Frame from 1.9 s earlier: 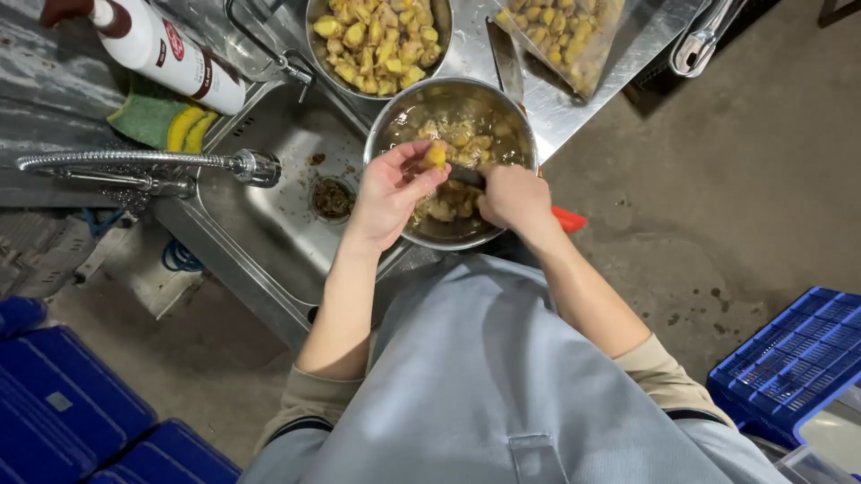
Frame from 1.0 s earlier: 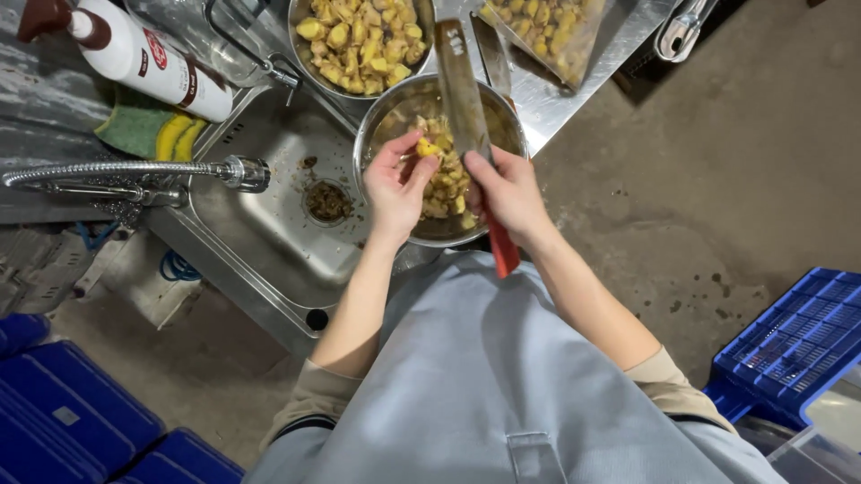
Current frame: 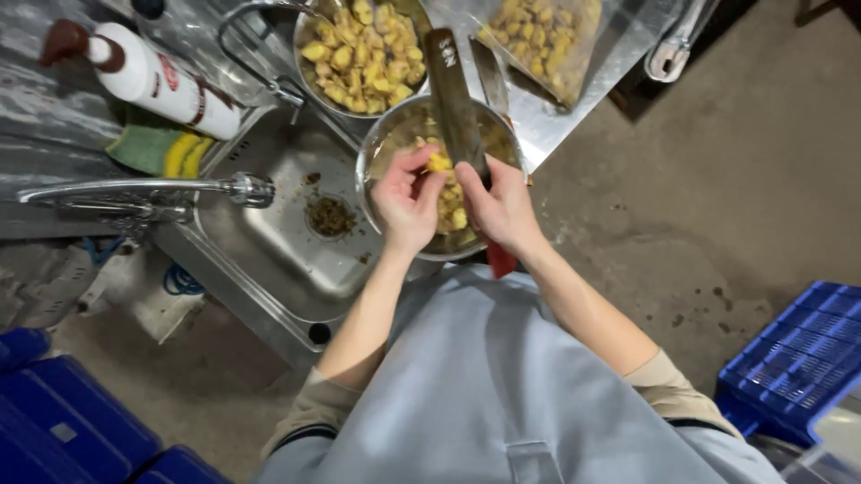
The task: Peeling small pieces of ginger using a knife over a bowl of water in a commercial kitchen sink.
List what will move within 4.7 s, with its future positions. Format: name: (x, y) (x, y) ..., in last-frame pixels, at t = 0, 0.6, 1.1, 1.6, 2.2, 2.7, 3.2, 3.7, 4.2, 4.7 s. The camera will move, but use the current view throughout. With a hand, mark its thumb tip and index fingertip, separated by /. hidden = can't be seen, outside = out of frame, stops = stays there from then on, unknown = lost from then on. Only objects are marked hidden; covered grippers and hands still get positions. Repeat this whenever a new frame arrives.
large knife with red handle: (471, 156) (468, 147) (468, 154) (478, 152) (465, 144) (475, 139) (466, 142) (472, 190) (474, 183) (482, 188)
small ginger piece: (439, 161) (437, 155) (435, 158) (424, 157) (429, 156) (434, 154) (438, 159) (424, 175) (395, 146) hidden
left hand: (444, 170)/(427, 150) (440, 165)/(424, 143) (434, 165)/(422, 138) (412, 164)/(405, 140) (434, 160)/(417, 134) (439, 159)/(420, 135) (447, 164)/(432, 138) (434, 182)/(426, 169) (399, 158)/(401, 129) (311, 101)/(300, 92)
right hand: (460, 163)/(466, 201) (458, 158)/(468, 181) (458, 164)/(464, 179) (472, 162)/(469, 166) (464, 154)/(466, 171) (475, 145)/(475, 171) (466, 151)/(473, 177) (469, 197)/(465, 172) (463, 190)/(481, 198) (474, 194)/(467, 185)

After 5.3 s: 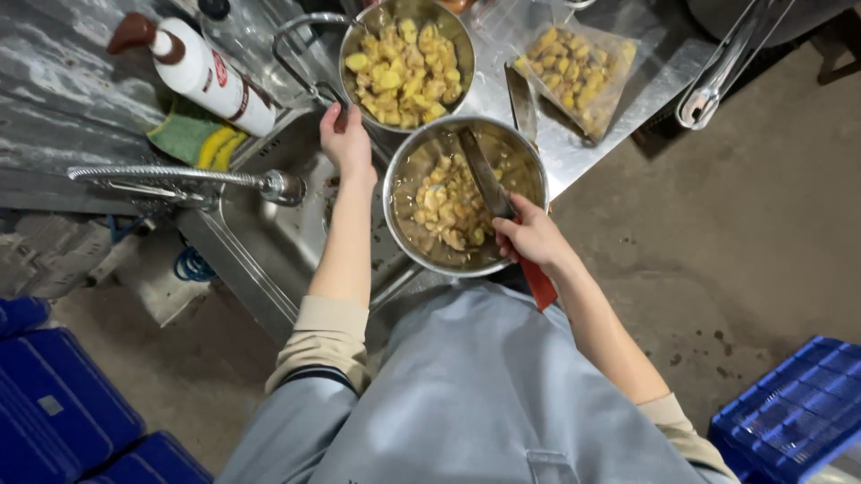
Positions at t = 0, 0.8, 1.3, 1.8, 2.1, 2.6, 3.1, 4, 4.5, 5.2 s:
large knife with red handle: (504, 212) (513, 199) (506, 176) (521, 163) (522, 161) (517, 169) (528, 169) (489, 172) stops
left hand: (355, 106)/(337, 106) (466, 187)/(468, 183) (468, 181)/(471, 153) (460, 166)/(472, 157) (501, 201)/(502, 182) (473, 181)/(484, 175) (453, 160)/(465, 134) (461, 174)/(463, 191) (462, 164)/(464, 180) (472, 166)/(450, 173)
right hand: (496, 222)/(494, 208) (504, 209)/(502, 214) (488, 191)/(497, 182) (492, 181)/(508, 176) (498, 180)/(512, 168) (486, 182)/(503, 174) (491, 190)/(518, 149) (470, 190)/(490, 169) (463, 185)/(479, 174) (465, 187)/(474, 170)

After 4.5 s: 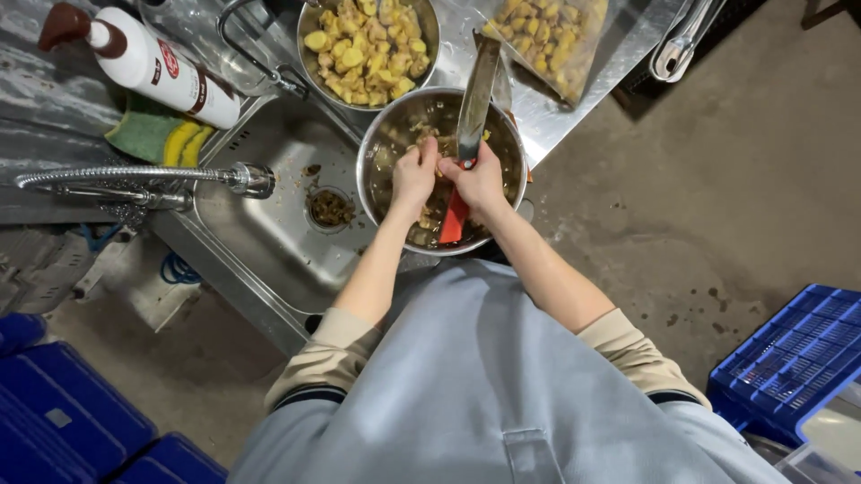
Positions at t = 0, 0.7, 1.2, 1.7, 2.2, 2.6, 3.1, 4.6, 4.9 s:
large knife with red handle: (468, 145) (464, 144) (493, 142) (518, 146) (503, 141) (427, 141) (416, 136) stops
steel bowl of peeled ginger: (367, 44) (367, 44) (367, 44) (367, 44) (367, 44) (367, 44) (337, 65) (360, 48) (354, 45)
left hand: (433, 140)/(438, 157) (443, 141)/(424, 152) (438, 153)/(425, 162) (396, 59)/(388, 19) (364, 88)/(346, 82) (276, 75)/(281, 66) (297, 61)/(258, 43) (321, 48)/(308, 26) (340, 97)/(340, 89)
right hand: (437, 162)/(452, 150) (439, 164)/(447, 146) (468, 160)/(468, 137) (489, 160)/(490, 141) (483, 158)/(473, 157) (425, 79)/(426, 78) (379, 16)/outside outside (400, 171)/(401, 135)

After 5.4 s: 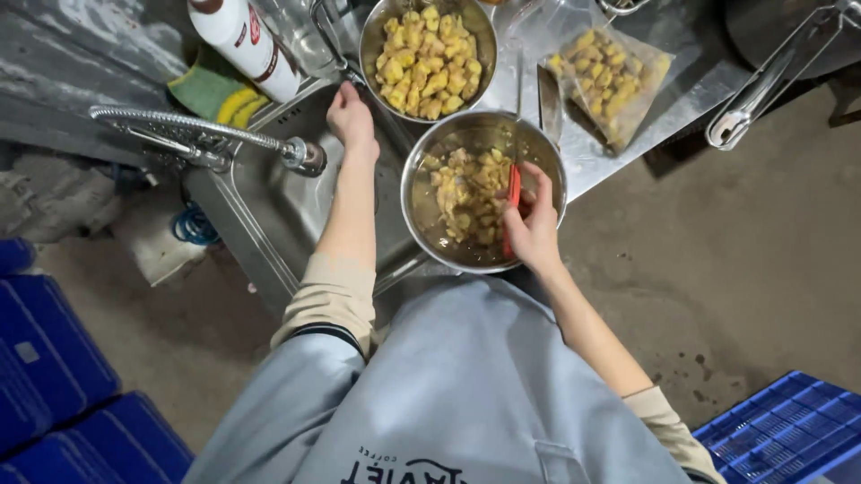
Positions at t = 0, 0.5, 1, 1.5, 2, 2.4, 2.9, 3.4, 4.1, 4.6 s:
large knife with red handle: (515, 159) (519, 139) (549, 146) (534, 145) (518, 154) (513, 155) (507, 169) (515, 170) (514, 169) (519, 164)
small ginger piece: hidden hidden (463, 173) (501, 175) (486, 157) (486, 164) (479, 162) (481, 166) (483, 168) (488, 170)
left hand: (347, 83)/(349, 81) (431, 136)/(436, 135) (462, 185)/(461, 167) (495, 184)/(502, 154) (482, 162)/(482, 134) (482, 165)/(485, 155) (484, 169)/(483, 155) (484, 175)/(479, 154) stops
right hand: (510, 204)/(525, 164) (517, 202)/(530, 150) (535, 176)/(545, 167) (515, 167)/(507, 165) (527, 175)/(516, 173) (506, 162)/(507, 178) (495, 176)/(502, 193) (507, 172)/(508, 195) (506, 172)/(509, 193) (513, 167)/(512, 191)

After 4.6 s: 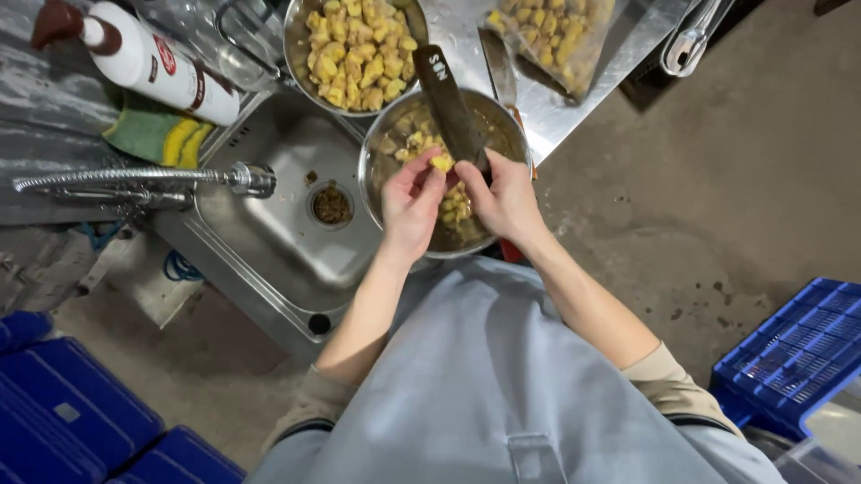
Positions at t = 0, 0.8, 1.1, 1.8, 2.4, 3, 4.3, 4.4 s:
large knife with red handle: (468, 153) (470, 156) (476, 173) (474, 169) (472, 158) (463, 167) (496, 174) (499, 172)
small ginger piece: (441, 163) (444, 166) (438, 169) (416, 163) (434, 161) (435, 170) hidden hidden
left hand: (440, 172)/(436, 150) (444, 173)/(436, 148) (446, 184)/(431, 151) (433, 177)/(422, 146) (451, 172)/(430, 145) (454, 179)/(442, 160) (366, 74)/(354, 45) (372, 76)/(357, 47)
right hand: (459, 159)/(463, 183) (454, 163)/(466, 187) (467, 167)/(468, 165) (461, 174)/(467, 177) (458, 160)/(467, 192) (452, 178)/(458, 174) (494, 179)/(497, 187) (497, 176)/(499, 182)

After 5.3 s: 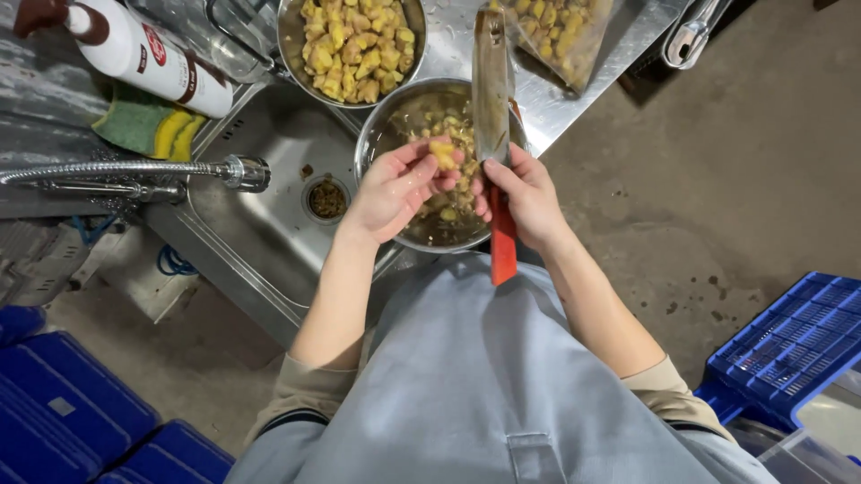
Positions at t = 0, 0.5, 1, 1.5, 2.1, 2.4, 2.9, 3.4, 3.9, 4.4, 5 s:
large knife with red handle: (495, 148) (469, 156) (473, 149) (494, 142) (482, 136) (475, 143) (478, 144) (479, 155) (473, 177) (492, 180) (468, 144)
small ginger piece: (443, 155) (450, 158) (449, 154) (445, 143) (447, 147) (446, 147) (445, 151) (412, 120) hidden hidden hidden
small ginger piece: hidden hidden hidden hidden hidden hidden hidden hidden hidden (418, 165) (445, 153)
left hand: (436, 159)/(448, 141) (441, 151)/(446, 147) (452, 155)/(443, 138) (432, 142)/(435, 137) (445, 148)/(443, 129) (447, 149)/(446, 147) (451, 160)/(447, 148) (418, 123)/(420, 127) (418, 188)/(412, 180) (421, 173)/(425, 160) (456, 152)/(454, 142)
right hand: (485, 162)/(481, 169) (468, 161)/(464, 155) (467, 158)/(474, 175) (481, 156)/(482, 169) (474, 148)/(469, 170) (469, 158)/(474, 180) (465, 154)/(470, 177) (464, 151)/(466, 163) (468, 190)/(483, 184) (488, 182)/(483, 179) (467, 161)/(460, 183)

